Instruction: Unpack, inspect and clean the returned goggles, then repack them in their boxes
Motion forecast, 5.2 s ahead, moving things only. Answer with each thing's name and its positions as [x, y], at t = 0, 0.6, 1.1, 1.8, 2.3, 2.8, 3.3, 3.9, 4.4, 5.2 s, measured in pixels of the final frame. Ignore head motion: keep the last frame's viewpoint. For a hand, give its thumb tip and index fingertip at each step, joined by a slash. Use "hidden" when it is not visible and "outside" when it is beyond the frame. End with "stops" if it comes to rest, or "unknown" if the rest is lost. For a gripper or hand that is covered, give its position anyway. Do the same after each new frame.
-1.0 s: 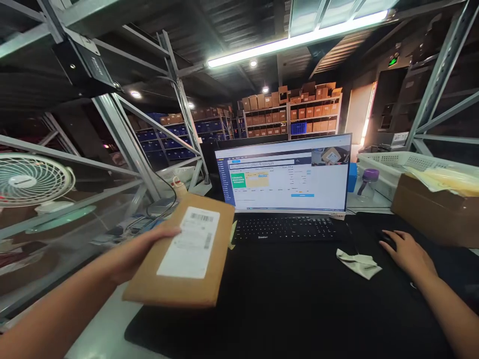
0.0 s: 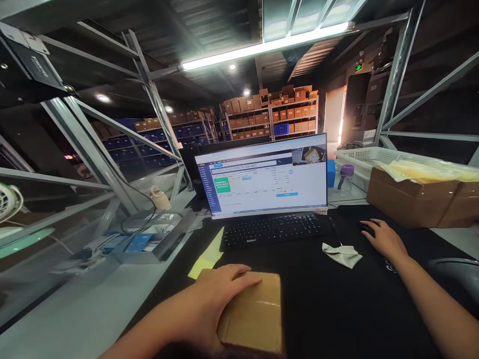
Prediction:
small brown cardboard parcel: [249, 313] [240, 318] [232, 323] [231, 334] [233, 323] [241, 320] [242, 319] [239, 322] [241, 319] [236, 310]
black utility knife: hidden hidden hidden [207, 286] [250, 263] [292, 241] [249, 260] [247, 259] [249, 255] [303, 315]
right hand: [365, 229]/[363, 223] [383, 246]/[382, 234] [335, 220]/[343, 225] [220, 281]/[215, 285] unknown

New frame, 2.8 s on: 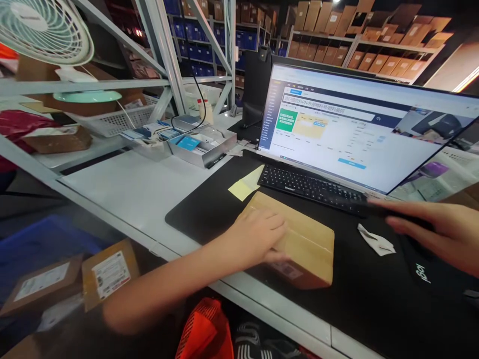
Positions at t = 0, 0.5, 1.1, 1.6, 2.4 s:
black utility knife: [374, 207] [302, 201] [305, 200] [303, 198] [342, 263]
left hand: [290, 261]/[281, 233] [297, 275]/[295, 230] [295, 281]/[291, 243] [294, 279]/[283, 239] [310, 250]/[288, 236]
right hand: [381, 222]/[364, 205] [294, 218]/[296, 195] [298, 217]/[295, 196] [300, 211]/[296, 197] [358, 254]/[339, 253]

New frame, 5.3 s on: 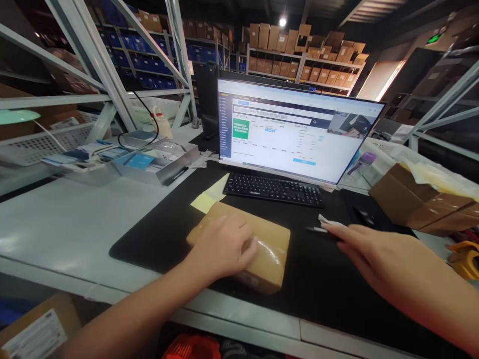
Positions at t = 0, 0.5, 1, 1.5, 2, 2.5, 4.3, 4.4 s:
small brown cardboard parcel: [243, 245] [243, 247] [237, 261] [220, 262] [216, 236] [215, 231] [216, 234] [216, 237]
black utility knife: [322, 230] [273, 215] [274, 215] [263, 232] [281, 227] [261, 245] hidden hidden
left hand: [252, 236]/[241, 246] [249, 240]/[237, 252] [223, 312]/[234, 272] [198, 247]/[199, 210] [229, 215]/[241, 208] [211, 232]/[209, 236] [193, 250]/[203, 244] [192, 252]/[203, 244]
right hand: [330, 237]/[316, 222] [267, 232]/[266, 218] [270, 227]/[267, 219] [262, 248]/[253, 232] [286, 231]/[274, 230] [269, 239]/[265, 232] [235, 216]/[230, 209] [235, 216]/[230, 211]

